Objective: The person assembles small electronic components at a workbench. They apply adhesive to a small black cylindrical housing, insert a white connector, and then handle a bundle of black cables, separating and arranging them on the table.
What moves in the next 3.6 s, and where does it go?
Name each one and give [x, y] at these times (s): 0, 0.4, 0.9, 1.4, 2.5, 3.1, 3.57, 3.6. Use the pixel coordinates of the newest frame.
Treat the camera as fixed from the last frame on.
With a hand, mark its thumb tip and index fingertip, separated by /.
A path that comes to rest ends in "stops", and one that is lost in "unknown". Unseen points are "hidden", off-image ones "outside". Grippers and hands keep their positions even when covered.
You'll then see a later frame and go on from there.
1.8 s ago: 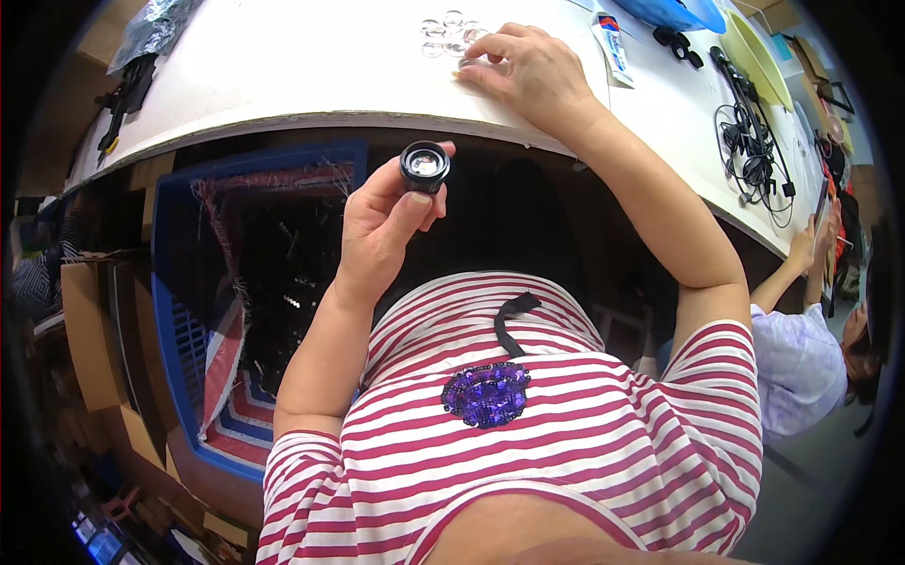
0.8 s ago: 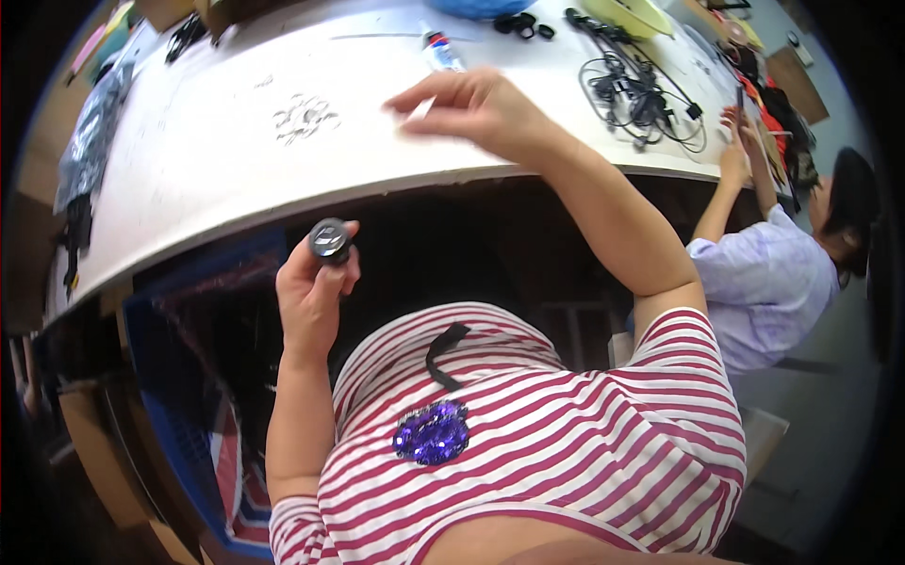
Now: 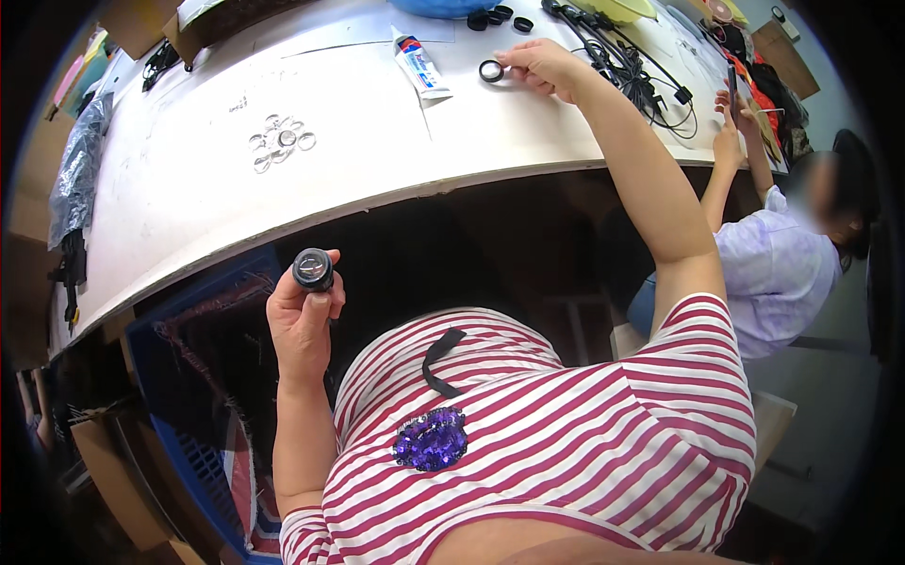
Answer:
black cylindrical lamp housing: [312, 270] [355, 267] [362, 297] [376, 301] [382, 278] [388, 258] [382, 250] [381, 250]
black plastic ring cap: [491, 71] [463, 90] [365, 289] [385, 287] [388, 269] [392, 253] [395, 240] [394, 240]
small clear round lens: [311, 264] [359, 259] hidden hidden hidden hidden hidden hidden
left hand: [322, 293]/[332, 253] [357, 291]/[362, 261] [375, 314]/[378, 284] [388, 322]/[387, 293] [396, 301]/[389, 274] [404, 287]/[387, 258] [392, 273]/[377, 249] [394, 275]/[377, 250]
right hand: [493, 57]/[498, 61] [472, 107]/[458, 86] [387, 302]/[349, 276] [399, 322]/[382, 274] [388, 296]/[411, 257] [396, 272]/[426, 243] [397, 261]/[421, 240] [395, 263]/[425, 243]

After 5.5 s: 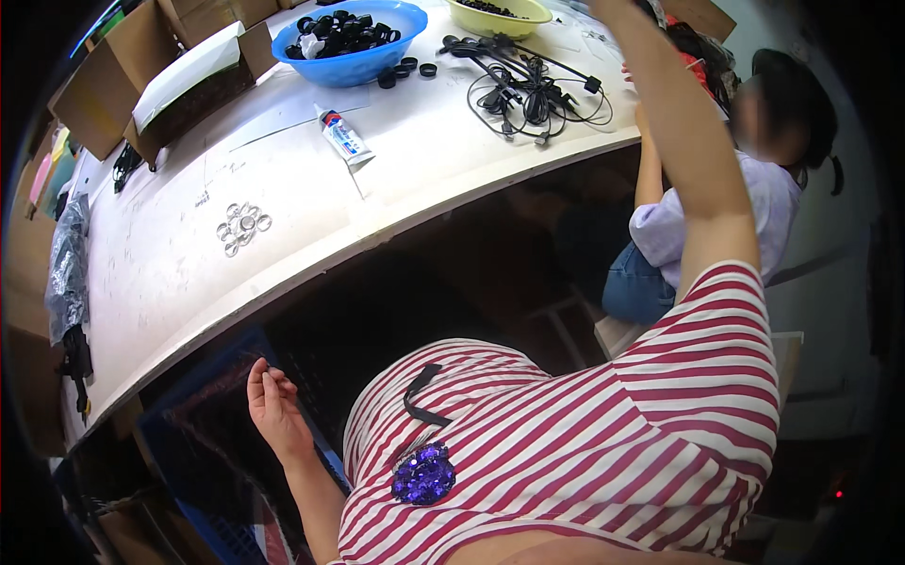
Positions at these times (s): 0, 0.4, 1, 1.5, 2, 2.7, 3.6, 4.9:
left hand: [265, 376]/[262, 360] [308, 376]/[300, 364] [345, 389]/[333, 380] [366, 542]/[365, 540] [328, 486]/[326, 485] [282, 424]/[282, 424] [345, 427]/[345, 425] [304, 419]/[300, 426]
right hand: outside [486, 58]/[505, 54] [232, 256]/[218, 249] [181, 337]/[152, 327] [164, 348]/[138, 348] [172, 304]/[167, 298] [180, 281]/[179, 285] [173, 260]/[174, 250]

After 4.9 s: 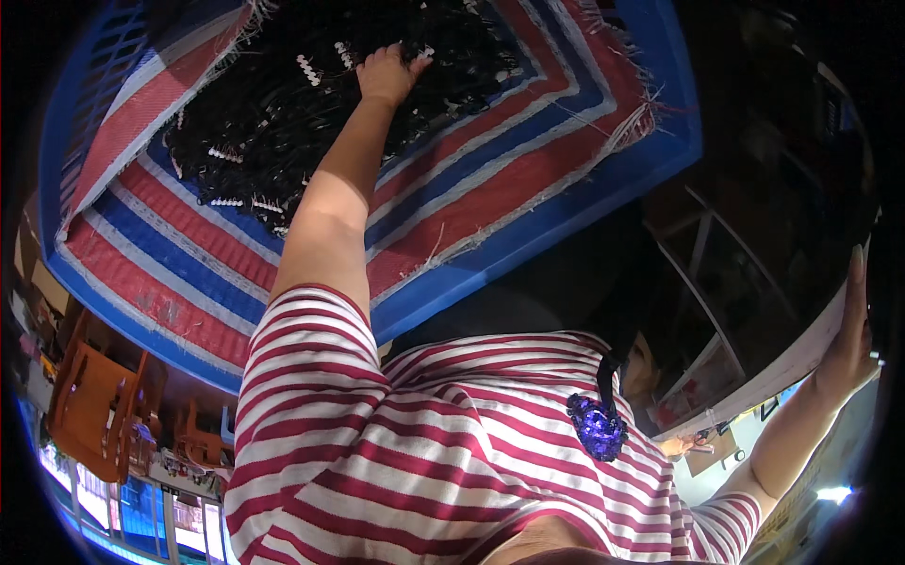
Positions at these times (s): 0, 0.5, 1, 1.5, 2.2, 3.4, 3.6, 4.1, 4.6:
bundle of black gooseneck lamps with cables: hidden hidden hidden hidden [438, 35] [420, 93] [424, 96] [426, 119] [422, 131]
left hand: [417, 61]/[398, 50] [429, 87]/[422, 89] [433, 136]/[434, 130] [410, 116]/[399, 92] [358, 16]/[350, 7] [400, 65]/[434, 64] [417, 70]/[438, 70] [426, 92]/[438, 94] [424, 106]/[436, 94]
right hand: [859, 293]/[862, 249] [856, 272]/[859, 236] [450, 132]/[466, 120] [457, 99]/[452, 105] [493, 30]/[489, 44] [420, 152]/[434, 152] [421, 157]/[439, 160] [437, 99]/[458, 112] [442, 77]/[449, 84]

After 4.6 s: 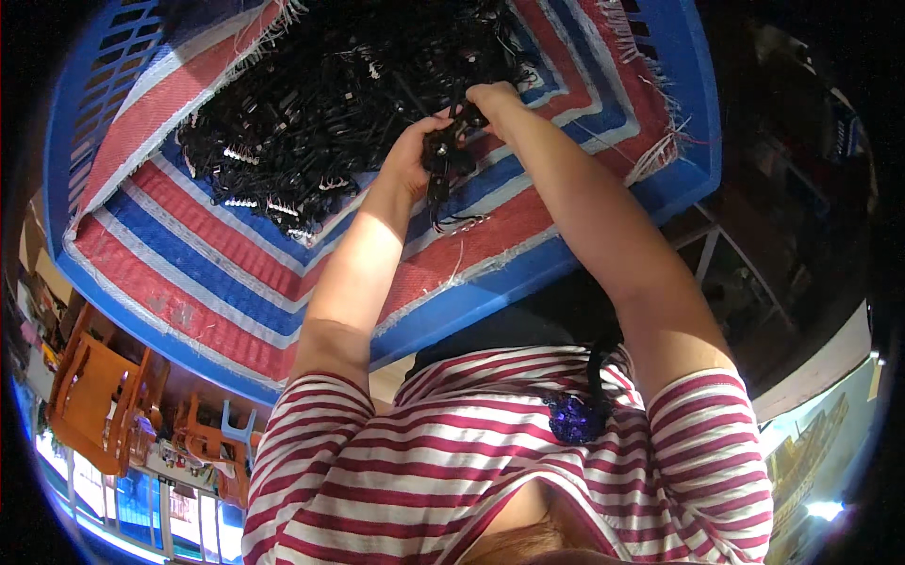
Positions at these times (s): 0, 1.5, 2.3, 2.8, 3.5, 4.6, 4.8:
bundle of black gooseneck lamps with cables: [445, 145] [264, 330] [403, 321] [403, 280] [408, 282] [407, 274] [416, 283]
left hand: [450, 122]/[462, 110] [283, 343]/[291, 306] [321, 153]/[324, 149] [397, 56]/[402, 37] [343, 66]/[347, 69] [350, 74]/[352, 53] [326, 78]/[343, 58]
right hand: [466, 91]/[472, 98] [470, 201]/[473, 193] [369, 284]/[379, 286] [372, 296]/[377, 287] [382, 274]/[377, 281] [383, 266]/[373, 268] [381, 291]/[391, 282]

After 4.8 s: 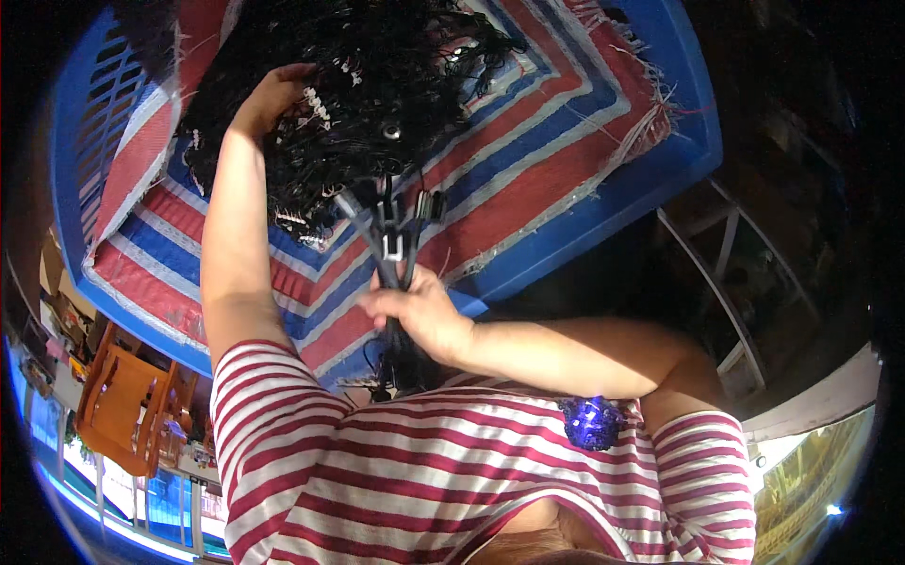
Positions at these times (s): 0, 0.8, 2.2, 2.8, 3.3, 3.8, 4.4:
bundle of black gooseneck lamps with cables: [396, 290] [392, 292] [411, 287] [492, 417] outside hidden hidden
tangled bunch of black gooseneck lamps with cables: hidden [310, 80] [318, 88] [109, 220] hidden hidden hidden
left hand: [306, 93]/[322, 70] [314, 101]/[311, 103] [319, 94]/[315, 90] [117, 276]/[122, 277] unknown
right hand: [362, 299]/[372, 290] [365, 295]/[365, 292] [381, 281]/[392, 279] [445, 434]/[461, 413] unknown

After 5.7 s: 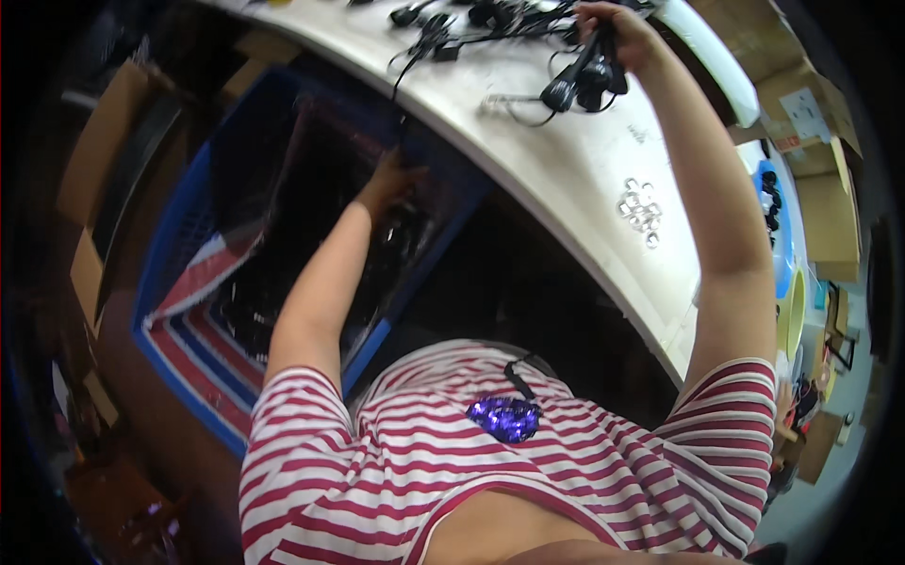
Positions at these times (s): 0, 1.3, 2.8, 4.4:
bundle of black gooseneck lamps with cables: [591, 59] [546, 71] [579, 95] [579, 95]
left hand: [423, 163]/[421, 156] outside [442, 3]/outside outside
right hand: [583, 5]/[580, 11] [541, 14]/[538, 24] [487, 37]/[491, 27] [504, 5]/[505, 10]

